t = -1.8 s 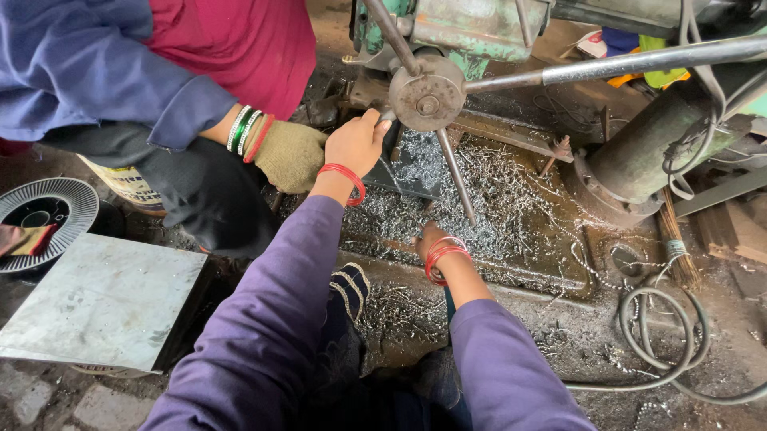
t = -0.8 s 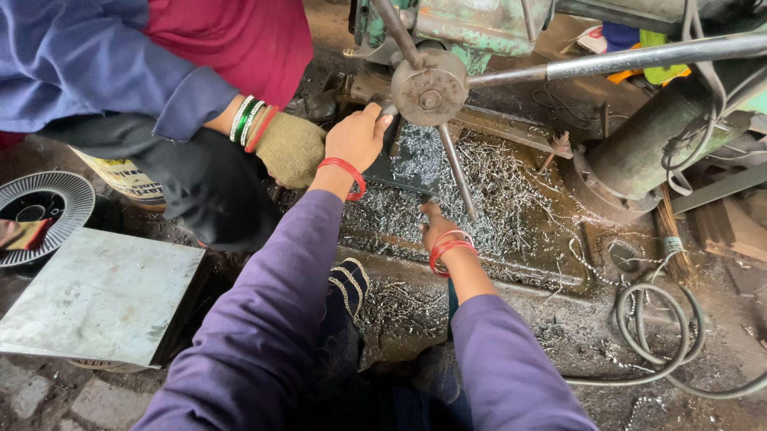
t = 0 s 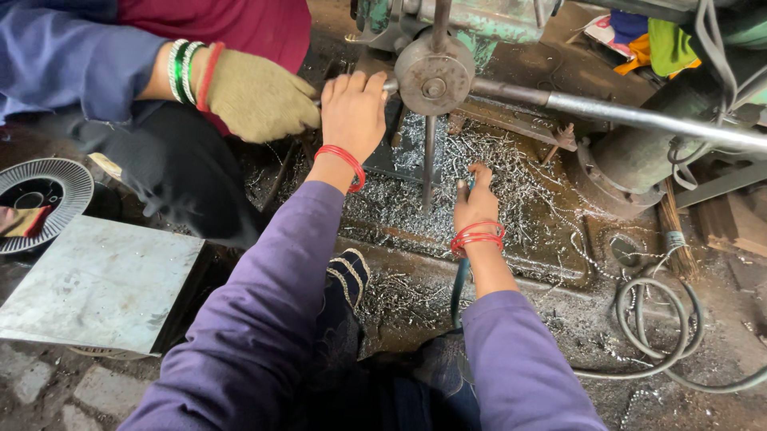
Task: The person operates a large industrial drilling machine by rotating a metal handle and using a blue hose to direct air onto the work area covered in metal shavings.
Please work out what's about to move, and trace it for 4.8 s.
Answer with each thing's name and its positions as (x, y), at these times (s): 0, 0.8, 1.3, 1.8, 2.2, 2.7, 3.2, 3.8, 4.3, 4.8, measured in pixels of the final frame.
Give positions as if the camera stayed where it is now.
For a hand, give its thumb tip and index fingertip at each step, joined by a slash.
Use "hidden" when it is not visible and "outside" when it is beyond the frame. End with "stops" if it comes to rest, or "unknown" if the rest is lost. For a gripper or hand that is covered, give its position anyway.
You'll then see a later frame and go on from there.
left hand: (383, 95)/(383, 74) (378, 107)/(379, 88) (379, 110)/(380, 92) (387, 115)/(384, 107) (395, 106)/(384, 116) (397, 109)/(389, 118) (397, 113)/(389, 122) (400, 114)/(392, 122) (400, 118)/(393, 125) (404, 120)/(397, 130)

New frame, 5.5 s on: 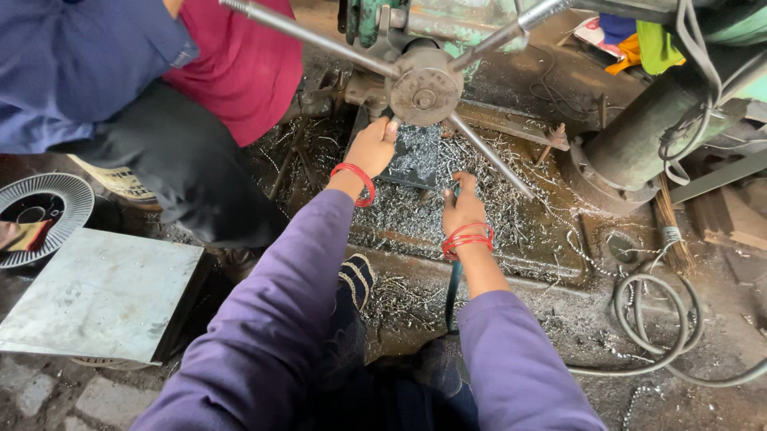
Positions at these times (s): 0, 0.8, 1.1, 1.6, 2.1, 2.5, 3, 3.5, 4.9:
four-spoke metal drill feed handle: (424, 90) (439, 84) (419, 91) (428, 93) stops
blue air hose: (454, 283) (465, 287) (459, 281) (459, 283) (461, 280) (459, 279) (462, 279) (467, 277) (486, 267)
left hand: (392, 126)/(389, 132) (430, 127)/(437, 136) (433, 131)/(448, 140) (441, 134)/(457, 143) (346, 112)/(338, 135) (347, 132)/(336, 167) (350, 129)/(338, 156) (355, 134)/(346, 164) (369, 143)/(369, 184)
right hand: (448, 191)/(458, 178) (468, 191)/(479, 176) (475, 188)/(487, 175) (472, 186)/(476, 177) (472, 183)/(475, 177) (471, 183)/(476, 176) (474, 181)/(477, 176) (484, 178)/(489, 171) (510, 169)/(520, 160)

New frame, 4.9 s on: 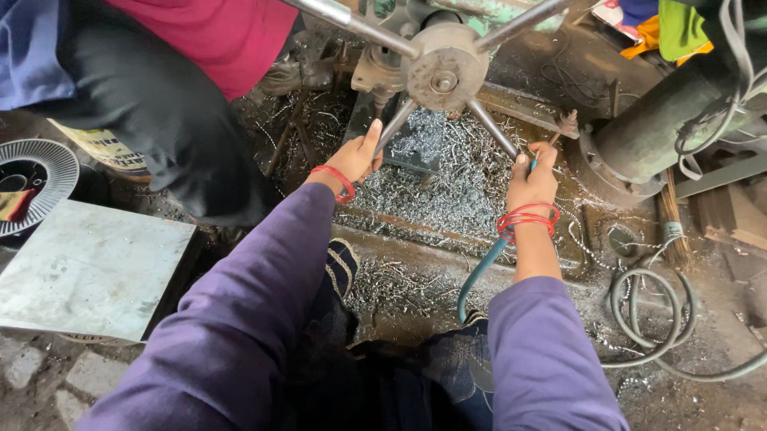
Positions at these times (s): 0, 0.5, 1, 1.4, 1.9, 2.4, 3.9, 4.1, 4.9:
blue air hose: (489, 259) (499, 259) (508, 261) (475, 266) (453, 291) (448, 288) (424, 291) (428, 295) (431, 289)
left hand: (376, 122)/(373, 167) (335, 116)/(331, 138) (366, 222)/(368, 194) (378, 224)/(375, 212) (354, 217)/(351, 214) (346, 151)/(337, 150) (454, 253)/(441, 251) (429, 264)/(419, 258) (412, 298)/(400, 288)
right hand: (522, 158)/(534, 150) (548, 147)/(567, 134) (567, 148)/(585, 136) (525, 167)/(559, 139) (421, 225)/(429, 223) (415, 225)/(423, 222) (396, 232)/(407, 234) (397, 235)/(408, 238) (402, 233)/(413, 233)

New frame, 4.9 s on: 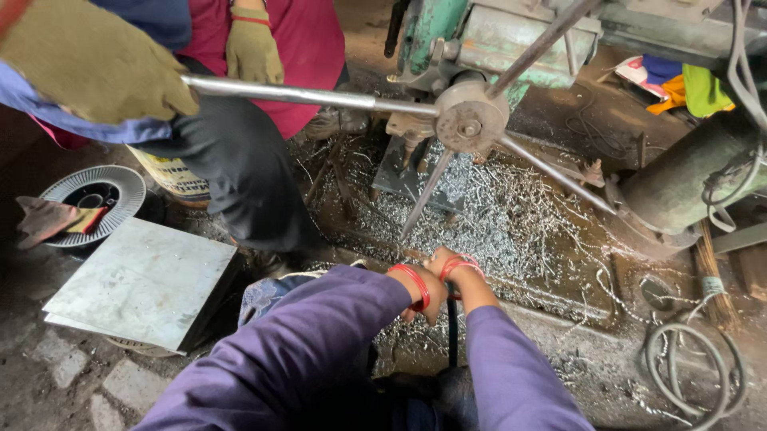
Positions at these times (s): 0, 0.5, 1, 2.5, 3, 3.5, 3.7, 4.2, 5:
blue air hose: (452, 321) (451, 321) (449, 318) (465, 291) (472, 313) (472, 301) (470, 301) (471, 300) (470, 312)
left hand: (430, 323)/(419, 313) (435, 323)/(421, 311) (432, 323)/(421, 312) (476, 314)/(463, 318) (470, 305)/(453, 293) (445, 175)/(430, 171) (403, 142)/(393, 115) (376, 125)/(366, 92) (355, 102)/(352, 99)
right hand: (424, 263)/(435, 264) (421, 266)/(433, 266) (421, 265)/(433, 264) (438, 249)/(456, 236) (448, 246)/(451, 250) (444, 247)/(449, 252) (441, 249)/(446, 252) (441, 250)/(447, 252) (441, 256)/(450, 255)

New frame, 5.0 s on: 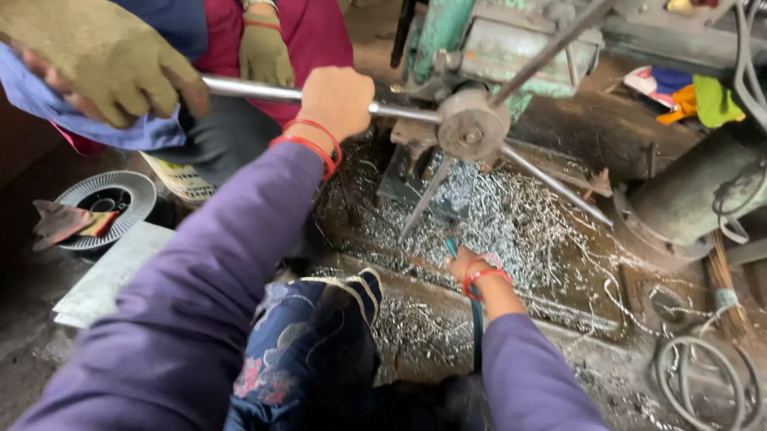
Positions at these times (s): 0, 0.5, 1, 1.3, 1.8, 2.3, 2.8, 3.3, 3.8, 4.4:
blue air hose: (477, 316) (474, 314) (480, 306) (505, 305) (510, 321) (484, 302) (474, 293) (468, 295) stops
left hand: (360, 106)/(357, 103) (353, 105)/(351, 104) (354, 101)/(352, 106) (359, 99)/(359, 106) (354, 104)/(353, 110) (351, 112)/(351, 109) stops
right hand: (447, 259)/(457, 258) (445, 259)/(453, 261) (453, 258)/(463, 258) (464, 254)/(482, 259) (485, 244)/(501, 247) (458, 241)/(466, 242) (442, 243)/(447, 241) (437, 245)/(442, 247) stops

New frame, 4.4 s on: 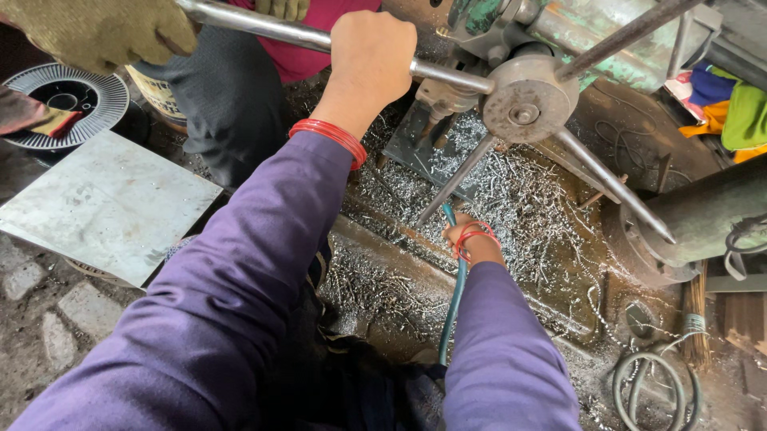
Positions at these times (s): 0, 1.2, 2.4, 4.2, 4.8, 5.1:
four-spoke metal drill feed handle: (527, 102) (528, 101) (529, 102) (538, 125) (560, 118) (556, 119)
blue air hose: (458, 291) (458, 291) (456, 292) (455, 220) (462, 278) (464, 277)
left hand: (395, 60)/(396, 53) (395, 62)/(396, 55) (394, 62)/(395, 55) (419, 84)/(407, 66) (426, 88)/(421, 75) (425, 87)/(422, 76)

